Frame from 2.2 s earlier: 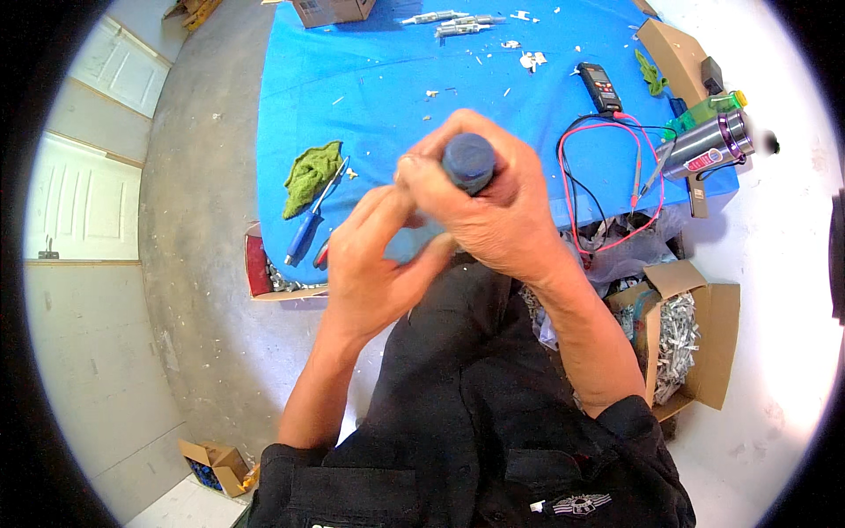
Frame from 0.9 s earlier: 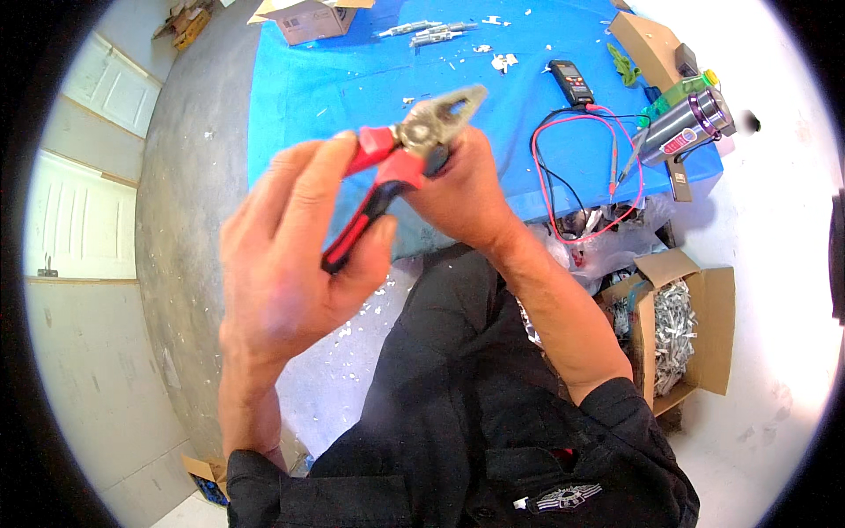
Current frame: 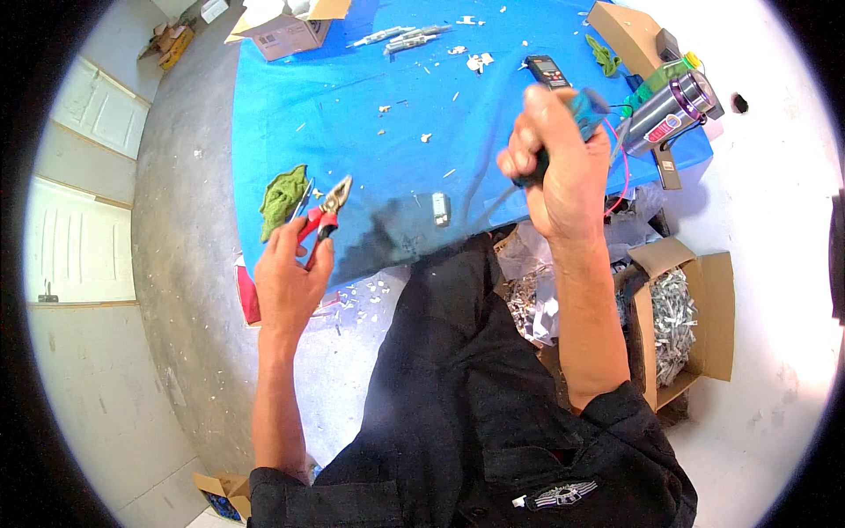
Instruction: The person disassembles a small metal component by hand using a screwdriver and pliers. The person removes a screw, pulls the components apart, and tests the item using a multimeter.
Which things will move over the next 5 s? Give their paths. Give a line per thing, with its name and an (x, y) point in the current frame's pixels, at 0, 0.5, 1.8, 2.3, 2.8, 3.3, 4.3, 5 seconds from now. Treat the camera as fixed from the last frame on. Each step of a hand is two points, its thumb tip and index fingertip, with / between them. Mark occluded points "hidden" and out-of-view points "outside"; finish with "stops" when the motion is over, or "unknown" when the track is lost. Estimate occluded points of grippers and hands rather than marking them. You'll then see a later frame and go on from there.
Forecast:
teal-handled screwdriver: (544, 156) (445, 206) (424, 312) (434, 310) (450, 318) (391, 334) (497, 313) (520, 312)
red and black pliers: (325, 216) (330, 225) (327, 234) stops
small silver metal cylinder component: (440, 209) hidden (380, 313) (393, 319) (381, 313) (310, 327) (460, 323) (472, 327)
left hand: (322, 243)/(307, 218) (329, 251)/(310, 226) (364, 313)/(370, 294) (396, 330)/(381, 313) (376, 322)/(366, 312) (304, 336)/(295, 323) (423, 324)/(420, 311) (467, 336)/(456, 307)
right hand: (536, 95)/(535, 118) (432, 214)/(459, 211) (402, 322)/(406, 306) (412, 314)/(417, 303) (420, 310)/(428, 295) (374, 334)/(371, 316) (469, 327)/(472, 313) (485, 313)/(476, 307)

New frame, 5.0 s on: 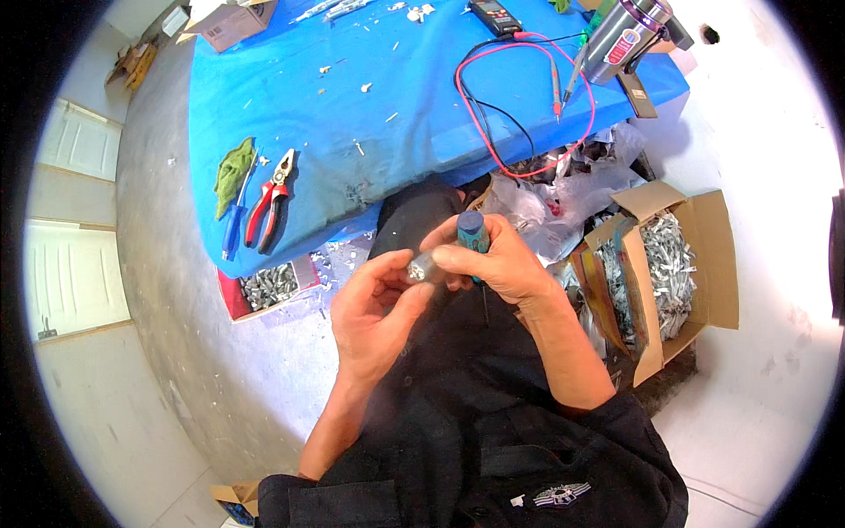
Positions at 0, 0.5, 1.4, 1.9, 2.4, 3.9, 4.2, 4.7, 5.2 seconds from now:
teal-handled screwdriver: (474, 244) (519, 214) (379, 132) (268, 156) (256, 169) stops
red and black pliers: (275, 193) (275, 193) (275, 193) (275, 193) (275, 193) (275, 193) (275, 193) (269, 193) (349, 127)
small silver metal cylinder component: (421, 269) (387, 272) (326, 281) (286, 301) (301, 307) (332, 318) (334, 313) (392, 183) (421, 92)
left hand: (422, 284)/(405, 252) (379, 283)/(367, 261) (320, 289)/(308, 276) (278, 310)/(270, 299) (308, 319)/(294, 298) (323, 328)/(322, 321) (326, 321)/(324, 315) (283, 230)/(268, 223) (338, 172)/(331, 161)
right hand: (437, 254)/(429, 251) (501, 227)/(519, 209) (352, 208)/(341, 199) (256, 221)/(242, 199) (307, 323)/(287, 292) (349, 324)/(328, 305) (347, 320)/(328, 301) (391, 200)/(396, 180) (414, 107)/(420, 91)

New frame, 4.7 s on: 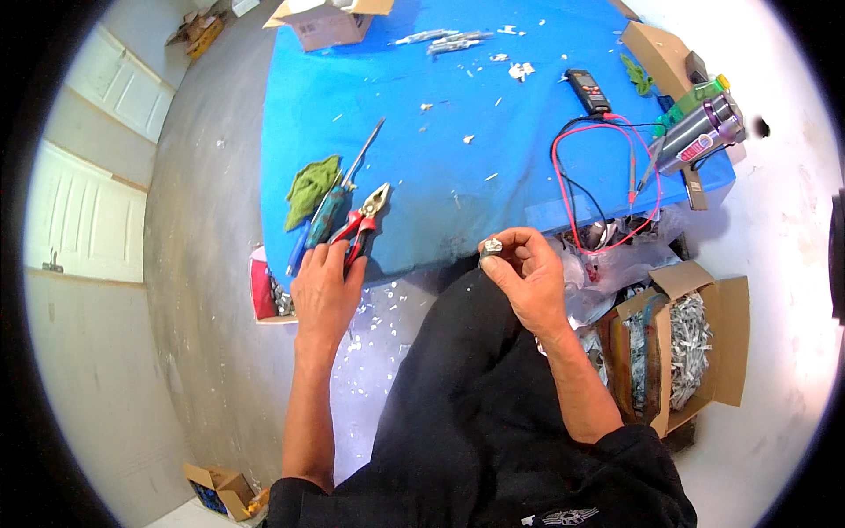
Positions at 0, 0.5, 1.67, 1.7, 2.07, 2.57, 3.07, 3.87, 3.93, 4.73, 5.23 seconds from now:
red and black pliers: (360, 223) (461, 179) (466, 166) (467, 166) stops
small silver metal cylinder component: (491, 247) (528, 161) (506, 163) stops
red multimeter probe: (632, 177) (632, 177) (632, 177) (632, 177) (632, 177) (628, 184) (635, 193) (516, 132) (505, 127) (466, 118) (468, 119)
black multimeter probe: (650, 168) (650, 168) (650, 168) (650, 168) (650, 168) (653, 159) (656, 166) (572, 115) (571, 119) (570, 175) (570, 178)
left hand: (360, 260)/(347, 250) (432, 218)/(428, 206) (444, 206)/(441, 193) (444, 207)/(441, 194) (443, 203)/(437, 183) (425, 197)/(416, 176) (422, 196)/(416, 174) (527, 138)/(527, 125) (512, 128)/(512, 118) (467, 101)/(470, 110) (470, 103)/(472, 111)
right hand: (486, 262)/(492, 242) (518, 175)/(524, 159) (505, 176)/(509, 157) (505, 176)/(508, 157) (516, 176)/(518, 148) (636, 164)/(647, 181) (637, 170)/(640, 187) (545, 115)/(533, 133) (551, 116)/(534, 137) (571, 168)/(556, 173) (565, 170)/(552, 176)

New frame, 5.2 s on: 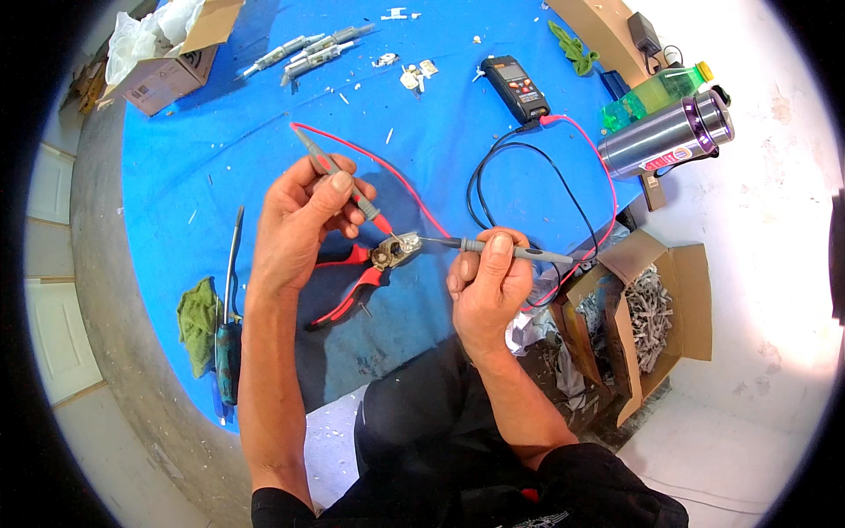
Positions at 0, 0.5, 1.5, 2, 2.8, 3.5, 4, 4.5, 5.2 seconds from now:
small silver metal cylinder component: (408, 242) (408, 242) (408, 242) (408, 242) (401, 220) hidden hidden hidden hidden
red multimeter probe: (347, 187) (347, 188) (337, 190) (561, 230) (560, 197) stops
black multimeter probe: (508, 249) (506, 248) (505, 256) (563, 225) (581, 190) (587, 191) hidden hidden hidden
long silver metal cylinder component: (316, 59) (316, 59) (316, 59) (316, 59) (316, 59) (316, 59) (316, 59) (316, 59) (324, 75)
left hand: (344, 170)/(352, 170) (347, 172)/(354, 172) (335, 170)/(345, 168) (527, 264)/(535, 223) (405, 238)/(386, 218) (181, 426)/(173, 422) (229, 391)/(208, 387) (249, 378)/(227, 371) (255, 385)/(235, 379)
right hand: (499, 235)/(481, 240) (495, 231)/(478, 239) (504, 241)/(479, 252) (540, 234)/(515, 235) (560, 177)/(569, 179) (597, 182)/(601, 205) (548, 194)/(553, 200) (388, 115)/(391, 104) (340, 80)/(335, 59)

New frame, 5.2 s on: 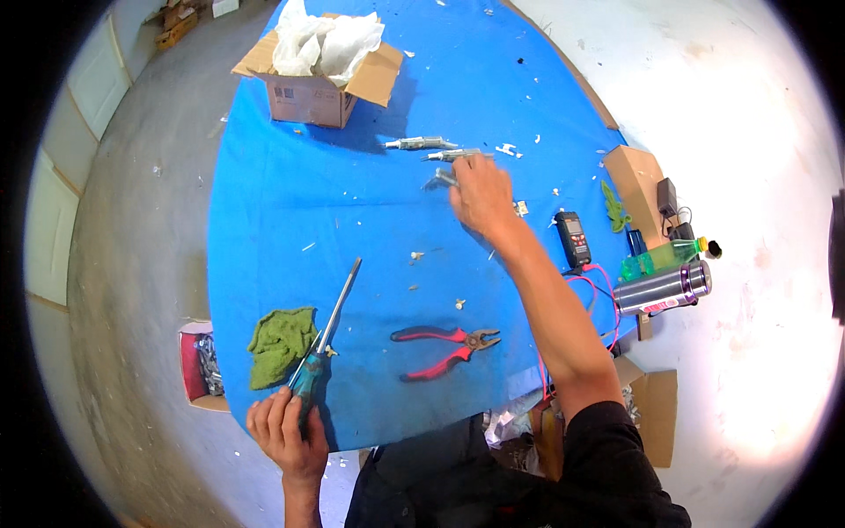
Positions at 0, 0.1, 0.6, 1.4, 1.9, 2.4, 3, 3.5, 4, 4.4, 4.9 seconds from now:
teal-handled screwdriver: (317, 356) (317, 356) (317, 356) (317, 356) (317, 356) (317, 356) (317, 356) (293, 341) (351, 453) (389, 495) (394, 496)
long silver metal cylinder component: (450, 180) (465, 189) (477, 432) (449, 485) (452, 490) (445, 473) (475, 436) (458, 425) (460, 419) (460, 415) (452, 412)
left hand: (308, 410)/(295, 399) (308, 408)/(295, 397) (302, 398)/(287, 387) (425, 478)/(421, 464) (435, 476)/(439, 465) (424, 454)/(426, 442) (361, 378)/(348, 365) (291, 382)/(271, 369) (338, 492)/(324, 475) outside/(371, 513) outside/(382, 503)
right hand: (456, 187)/(459, 168) (467, 206)/(476, 186) (467, 430)/(456, 406) (449, 494)/(431, 483) (450, 503)/(429, 484) (447, 488)/(427, 472) (473, 438)/(452, 431) (458, 427)/(436, 423) (459, 426)/(438, 430) (459, 420)/(437, 428) (443, 424)/(434, 433)

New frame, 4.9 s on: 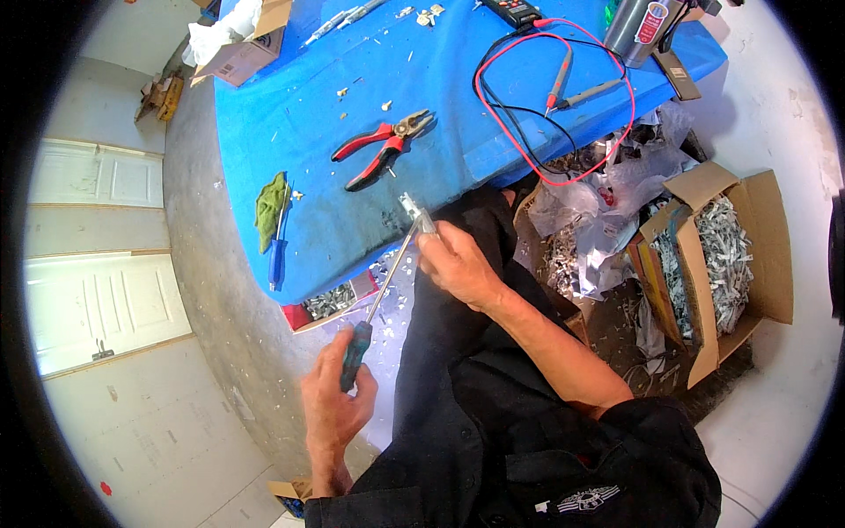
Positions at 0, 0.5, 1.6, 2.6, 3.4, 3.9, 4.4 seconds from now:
teal-handled screwdriver: (366, 325) (389, 332) (365, 317) (353, 319) (353, 311) (349, 317) (352, 323)
left hand: (356, 369)/(347, 331) (391, 367)/(370, 332) (356, 346)/(345, 319) (345, 345)/(337, 318) (344, 323)/(351, 312) (349, 337)/(337, 315) (352, 346)/(343, 315)
right hand: (420, 238)/(419, 253) (417, 239)/(427, 242) (419, 233)/(425, 249) (420, 232)/(426, 234) (418, 229)/(430, 244) (416, 231)/(428, 237) (418, 240)/(426, 246)

